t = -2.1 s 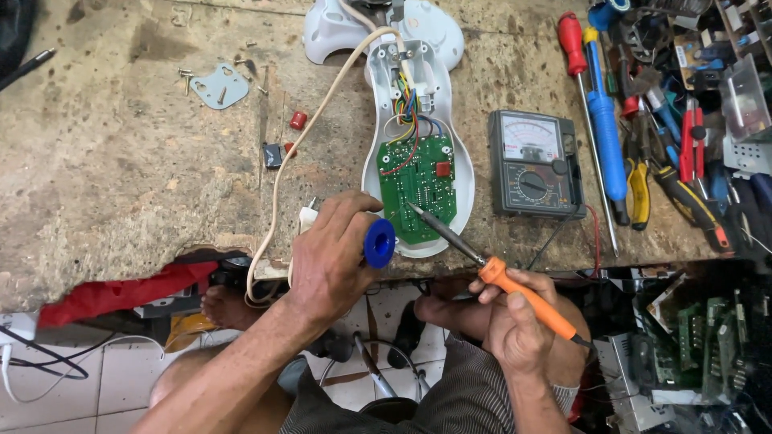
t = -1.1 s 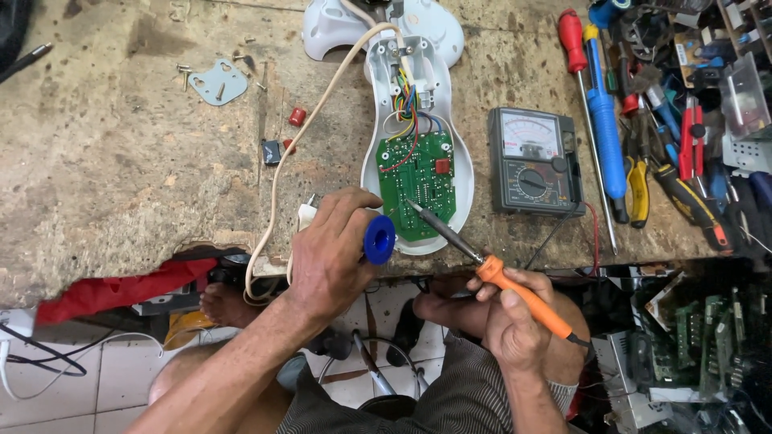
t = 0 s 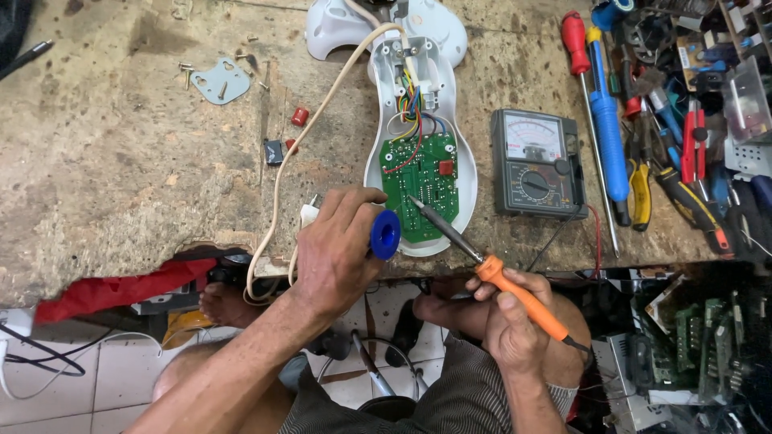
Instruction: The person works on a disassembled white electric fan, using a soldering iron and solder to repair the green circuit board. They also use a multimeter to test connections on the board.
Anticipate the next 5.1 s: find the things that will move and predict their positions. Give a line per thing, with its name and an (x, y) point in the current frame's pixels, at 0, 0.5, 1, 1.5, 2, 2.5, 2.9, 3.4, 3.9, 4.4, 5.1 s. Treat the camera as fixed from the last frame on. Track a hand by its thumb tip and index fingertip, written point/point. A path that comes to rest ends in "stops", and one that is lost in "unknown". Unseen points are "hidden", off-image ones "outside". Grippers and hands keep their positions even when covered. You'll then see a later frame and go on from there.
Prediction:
right hand: (508, 299)/(508, 281) (513, 303)/(513, 279) (505, 300)/(508, 278) (510, 306)/(512, 282) (499, 305)/(505, 282) (498, 306)/(502, 283) (509, 307)/(509, 281) (510, 305)/(510, 281) (505, 304)/(506, 282) (505, 304)/(506, 281) (522, 310)/(516, 284)

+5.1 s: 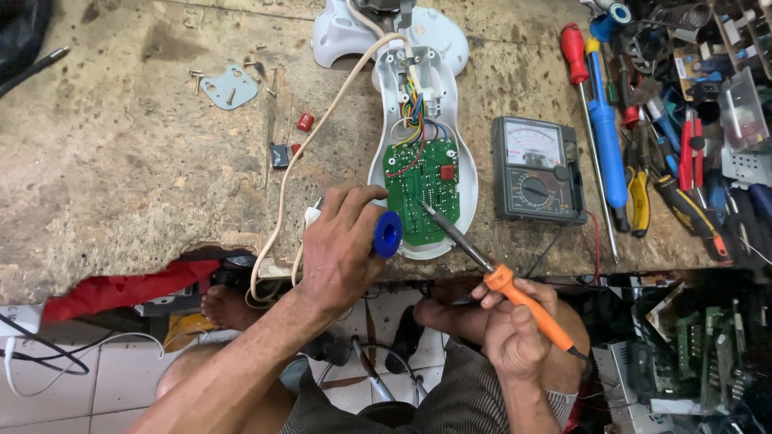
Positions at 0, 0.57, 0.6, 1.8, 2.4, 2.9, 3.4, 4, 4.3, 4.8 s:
orange-handled soldering iron: (501, 278) (497, 279) (498, 279) (503, 291) (498, 292) (498, 293) (507, 293) (501, 291) stops
blue solder spool: (387, 234) (387, 237) (387, 237) (394, 254) (395, 253) (397, 252) (394, 250) (401, 250) stops
left hand: (392, 220)/(381, 212) (395, 223)/(384, 215) (395, 222)/(384, 215) (404, 241)/(388, 233) (398, 236)/(389, 234) (405, 239)/(391, 233) (412, 251)/(392, 232) (407, 236)/(396, 231) (414, 241)/(397, 233) (407, 237)/(398, 232)
right hand: (521, 312)/(515, 287) (521, 309)/(515, 286) (521, 309)/(515, 286) (529, 311)/(523, 297) (519, 315)/(516, 299) (513, 314)/(516, 303) (522, 316)/(521, 303) (521, 312)/(519, 298) (521, 311)/(519, 297) (522, 315)/(522, 303)

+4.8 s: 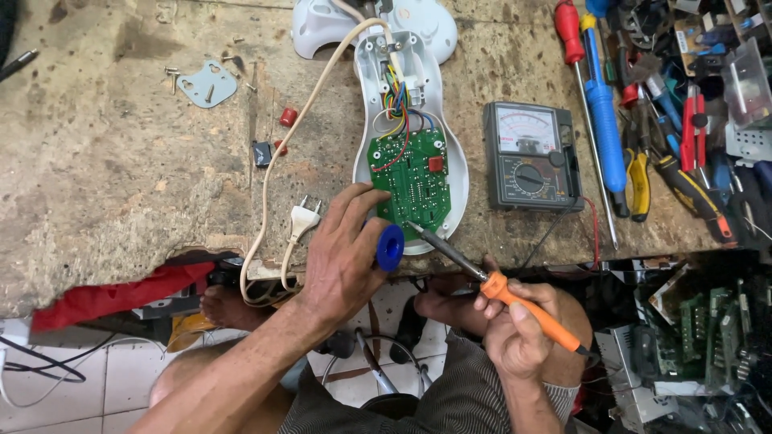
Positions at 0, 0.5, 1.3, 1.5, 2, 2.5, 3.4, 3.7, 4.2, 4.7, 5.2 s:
orange-handled soldering iron: (495, 286) (502, 290) (502, 291) (503, 291) (505, 290) (500, 291) (496, 291) (502, 294) (493, 295) (491, 296) (512, 299)
right hand: (518, 308)/(517, 296) (527, 309)/(520, 295) (527, 312)/(522, 296) (527, 314)/(524, 298) (531, 312)/(525, 299) (527, 315)/(520, 300) (520, 313)/(516, 300) (525, 318)/(524, 302) (514, 320)/(512, 307) (509, 319)/(507, 302) (534, 330)/(530, 313)

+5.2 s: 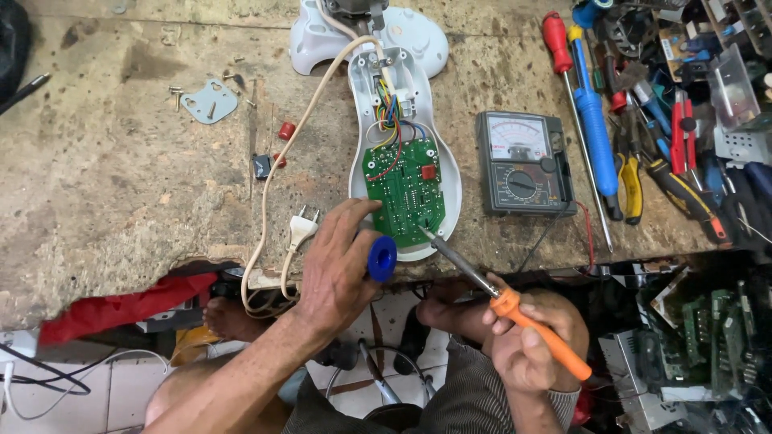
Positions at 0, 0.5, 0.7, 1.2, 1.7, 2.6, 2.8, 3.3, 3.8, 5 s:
orange-handled soldering iron: (507, 303) (482, 302) (481, 303) (482, 303) (522, 308) (547, 273) (566, 239) (496, 247) (487, 243) (483, 245)
blue solder spool: (381, 258) (384, 259) (386, 258) (388, 257) (377, 270) (395, 309) (313, 219) (351, 238) stops
left hand: (393, 251)/(376, 239) (394, 249)/(379, 241) (394, 248)/(380, 241) (396, 245)/(383, 239) (386, 249)/(377, 251) (436, 336)/(419, 299) (364, 220)/(339, 198) (368, 227)/(357, 212) (369, 228)/(360, 222) (373, 224)/(362, 221)
right hand: (529, 332)/(524, 315) (500, 329)/(497, 311) (501, 329)/(497, 314) (501, 328)/(500, 315) (548, 351)/(543, 323) (531, 310)/(561, 300) (596, 267)/(588, 251) (518, 262)/(514, 250) (509, 261)/(507, 247) (493, 263)/(500, 253)

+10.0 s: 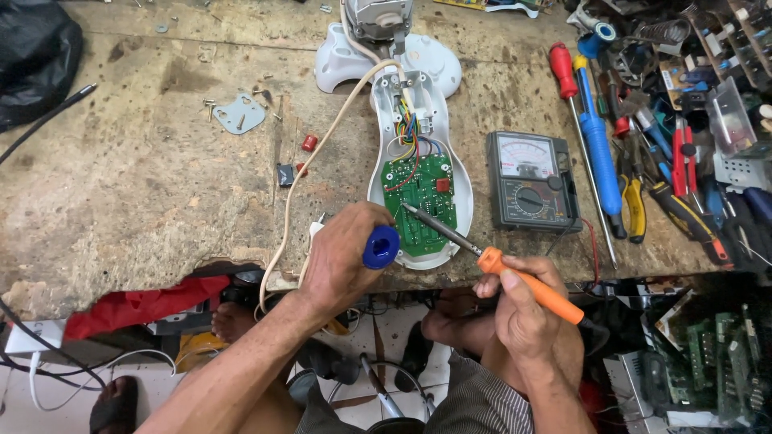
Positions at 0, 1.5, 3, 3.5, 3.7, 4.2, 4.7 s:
orange-handled soldering iron: (491, 260) (494, 258) (530, 256) (483, 275) (498, 268) (500, 258) (486, 253)
blue solder spool: (381, 247) (379, 246) (375, 234) (418, 300) (414, 299) (350, 254) (356, 244)
left hand: (392, 237)/(388, 229) (391, 236)/(384, 225) (409, 250)/(385, 212) (456, 317)/(444, 280) (438, 332)/(434, 283) (375, 247)/(361, 226) (377, 236)/(366, 218)
right hand: (507, 275)/(508, 264) (512, 274)/(511, 263) (508, 290)/(528, 277) (469, 302)/(479, 299) (480, 300)/(491, 288) (515, 285)/(513, 267) (502, 275)/(496, 261)

